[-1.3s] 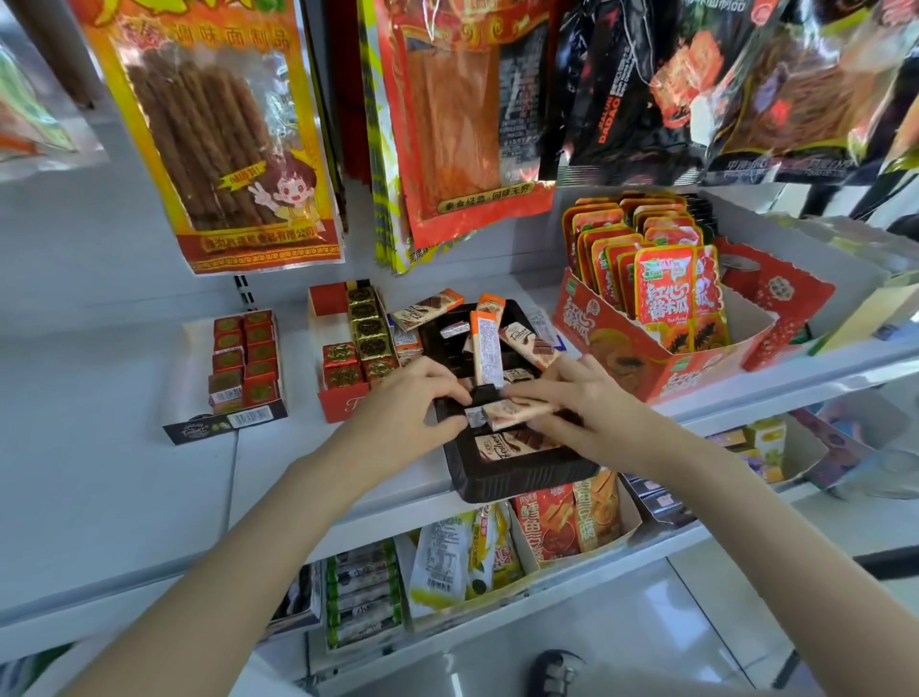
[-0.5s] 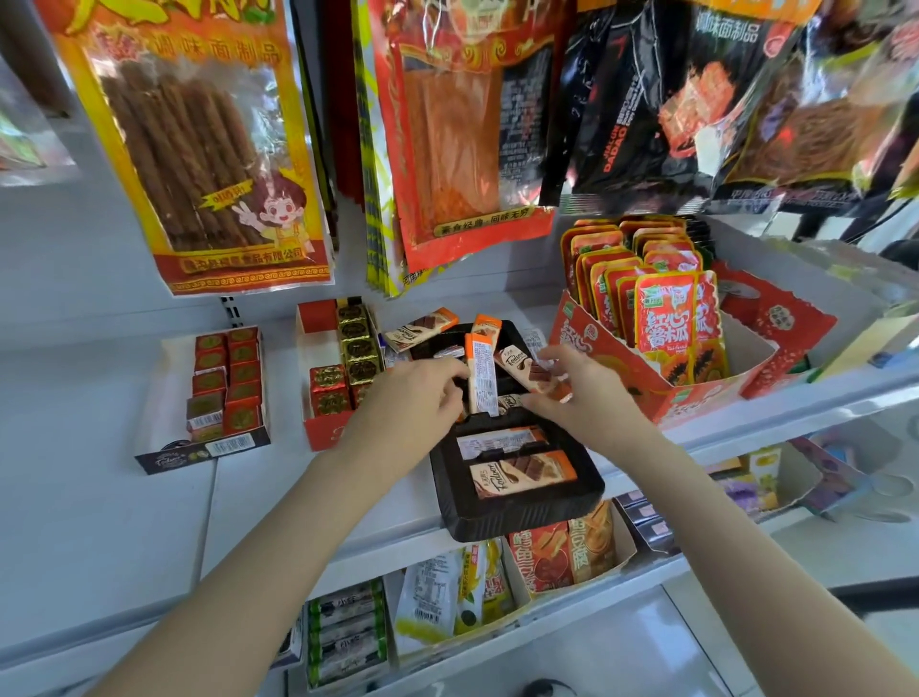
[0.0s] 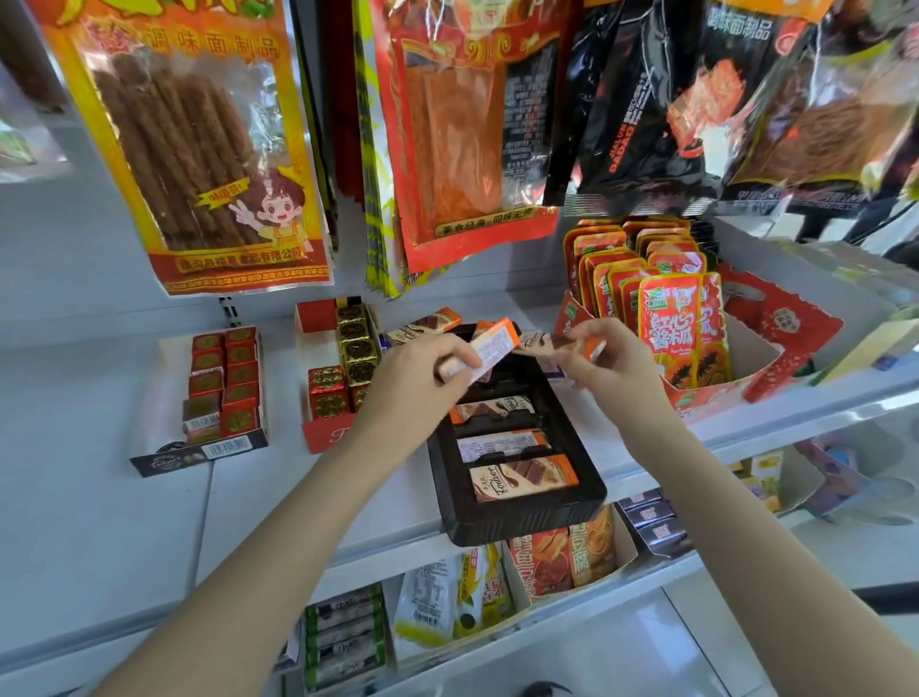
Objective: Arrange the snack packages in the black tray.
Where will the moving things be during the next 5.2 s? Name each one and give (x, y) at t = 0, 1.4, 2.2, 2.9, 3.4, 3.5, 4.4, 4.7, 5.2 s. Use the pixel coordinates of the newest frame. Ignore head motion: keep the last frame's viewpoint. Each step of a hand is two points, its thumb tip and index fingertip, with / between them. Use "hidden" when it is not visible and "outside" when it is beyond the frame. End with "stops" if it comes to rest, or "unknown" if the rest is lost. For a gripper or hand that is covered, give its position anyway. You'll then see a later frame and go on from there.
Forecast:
orange and cream chocolate bar: (481, 352) (389, 454) (402, 447) (397, 462) (354, 456) (364, 434) (527, 397) (505, 445) (536, 418)
orange and cream chocolate bar: (553, 345) (509, 397) (505, 416) (499, 435) (491, 437) stops
left hand: (465, 369)/(484, 363) (362, 464)/(378, 460) (431, 428)/(448, 404) (408, 423)/(419, 417) (364, 467)/(369, 436) (358, 434)/(376, 428) (466, 400)/(465, 386) (459, 442)/(467, 413) (460, 442)/(471, 426)
right hand: (557, 353)/(565, 339) (511, 394)/(525, 390) (520, 381)/(519, 374) (509, 414)/(515, 407) (439, 418)/(414, 401) (422, 434)/(396, 408) (545, 381)/(550, 367) (524, 413)/(520, 411) (524, 372)/(531, 356)

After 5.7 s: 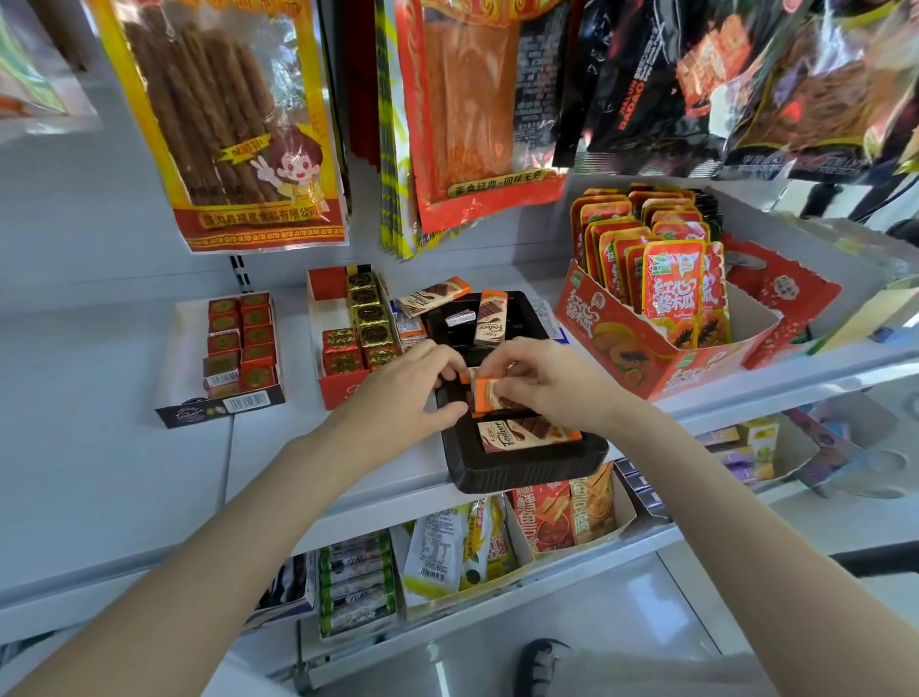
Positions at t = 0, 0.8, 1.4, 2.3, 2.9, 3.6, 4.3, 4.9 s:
orange and cream chocolate bar: (528, 433) (526, 431) (583, 382) (520, 408) (560, 353) (556, 386) (542, 351) (522, 435)
orange and cream chocolate bar: hidden hidden (520, 444) (520, 444) (527, 403) (527, 434) (525, 432) hidden
left hand: (470, 401)/(471, 367) (513, 431)/(505, 413) (520, 450)/(520, 413) (510, 448)/(497, 398) (527, 414)/(509, 362) (504, 433)/(502, 402) (496, 387)/(515, 370) (445, 394)/(480, 377)
right hand: (492, 381)/(476, 374) (517, 432)/(506, 405) (572, 396)/(558, 381) (508, 435)/(505, 401) (539, 373)/(533, 313) (527, 406)/(549, 397) (552, 356)/(550, 333) (506, 419)/(493, 413)

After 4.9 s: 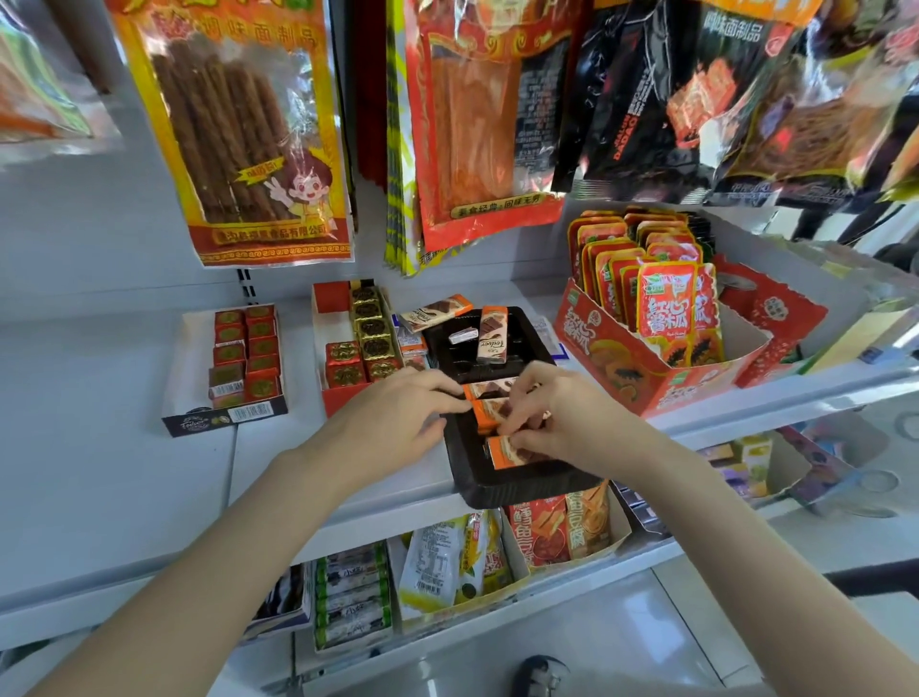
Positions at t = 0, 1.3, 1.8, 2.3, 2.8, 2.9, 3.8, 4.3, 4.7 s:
orange and cream chocolate bar: (492, 335) (492, 382) stops
orange and cream chocolate bar: (462, 336) (462, 336) (462, 336) (495, 332) (482, 323) (493, 316) (477, 357) stops
left hand: (445, 408)/(480, 393) (438, 386)/(464, 380) (440, 389)/(467, 379) (432, 379)/(461, 365) (459, 333)/(461, 325) (471, 335)/(470, 326) (469, 399)/(453, 346) (470, 402)/(456, 350) (458, 395)/(456, 352)
right hand: (504, 433)/(491, 428) (503, 365)/(511, 357) (502, 364)/(503, 359) (510, 318)/(528, 319) (500, 327)/(495, 327) (499, 319)/(492, 321) (487, 347)/(473, 344) (493, 352)/(473, 349) (454, 316)/(419, 294)

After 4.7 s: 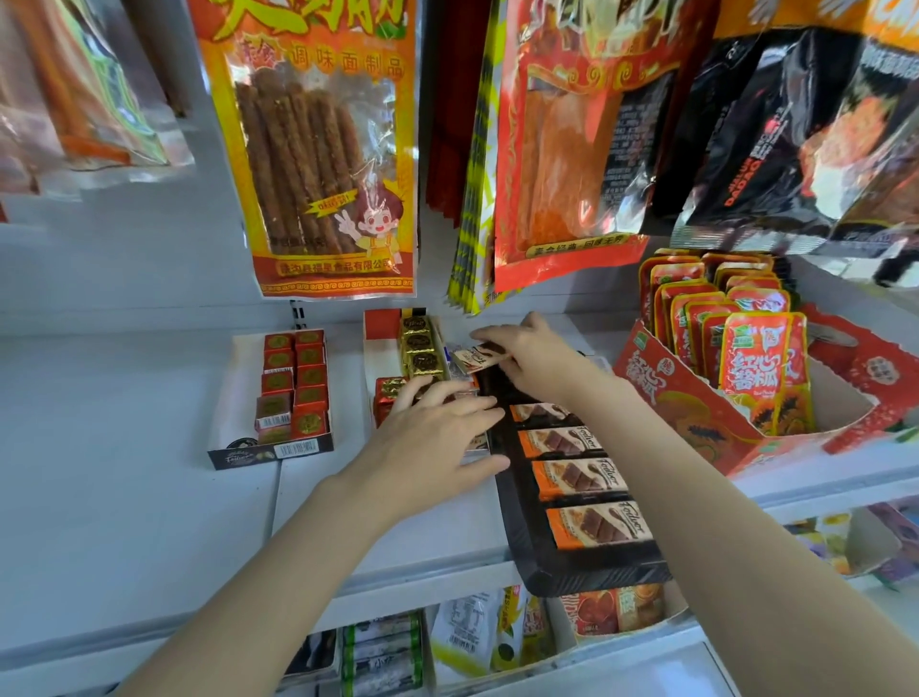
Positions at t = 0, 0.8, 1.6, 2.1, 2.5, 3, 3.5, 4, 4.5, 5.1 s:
orange and cream chocolate bar: (485, 356) (557, 394) (559, 433) stops
blue and cream chocolate bar: hidden hidden (637, 412) (646, 393) (571, 357) (534, 364) (531, 391) (534, 399) (551, 404) (551, 404)
blue and cream chocolate bar: hidden hidden hidden hidden hidden hidden hidden hidden (473, 435) (473, 474)
left hand: (519, 448)/(515, 396) (540, 467)/(524, 402) (551, 464)/(529, 403) (551, 488)/(516, 421) (542, 478)/(515, 419) (539, 480)/(512, 419) (546, 483)/(517, 421) (547, 479)/(520, 423) (444, 435)/(465, 375) (436, 438)/(461, 380)
right hand: (510, 353)/(473, 326) (557, 362)/(576, 357) (636, 409)/(621, 416) (649, 364)/(644, 360) (559, 347)/(563, 333) (531, 376)/(526, 341) (529, 391)/(519, 369) (544, 400)/(525, 384) (459, 457)/(458, 414) (439, 512)/(462, 459)

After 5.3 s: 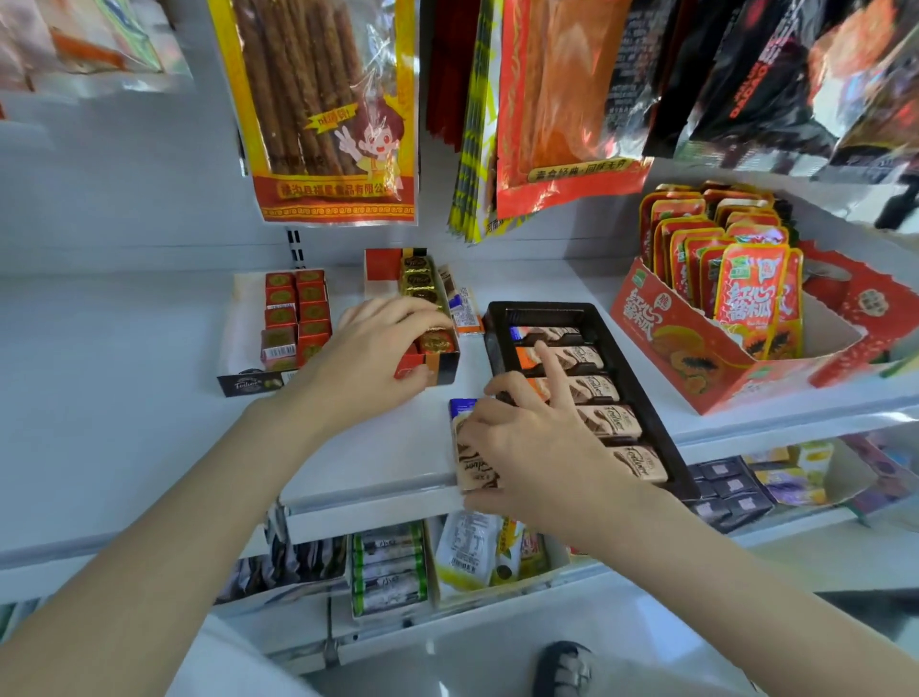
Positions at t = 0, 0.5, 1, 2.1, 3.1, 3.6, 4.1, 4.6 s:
blue and cream chocolate bar: (472, 444) (556, 299) (544, 320) (521, 329) hidden hidden hidden hidden
blue and cream chocolate bar: (449, 285) (449, 285) (449, 285) (466, 262) (541, 320) (525, 313) (562, 322) (562, 322)
orange and cream chocolate bar: (464, 312) (464, 312) (464, 312) (464, 312) (464, 312) (464, 312) (460, 312) (586, 326)
left hand: (430, 358)/(454, 311) (474, 329)/(496, 305) (518, 367)/(531, 335) (457, 351)/(458, 324) (517, 364)/(533, 353) (462, 344)/(481, 337) (436, 339)/(450, 332) (491, 355)/(515, 333)
right hand: (468, 498)/(481, 450) (595, 275)/(583, 287) (566, 307)/(552, 308) (463, 259)/(473, 264) (529, 311)/(518, 305) (493, 305)/(483, 283) (452, 323)/(464, 295) (575, 341)/(605, 284)

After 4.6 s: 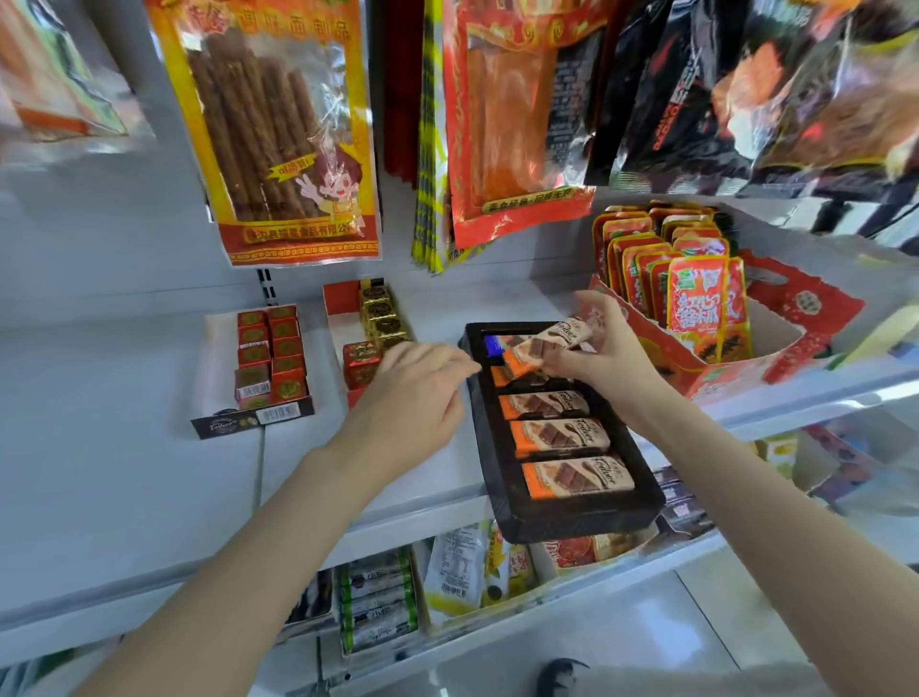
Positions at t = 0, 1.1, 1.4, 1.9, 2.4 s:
black plastic tray: (557, 428) (557, 428) (547, 421) (498, 344) (491, 344)
orange and cream chocolate bar: (547, 345) (540, 369) stops
left hand: (460, 379)/(482, 356) (505, 446)/(514, 385) (533, 521)/(526, 392) (496, 397)/(496, 347) (505, 406)/(499, 349)
right hand: (540, 359)/(563, 304) (575, 434)/(558, 375) (598, 515)/(549, 407) (540, 401)/(517, 349) (530, 408)/(506, 345)

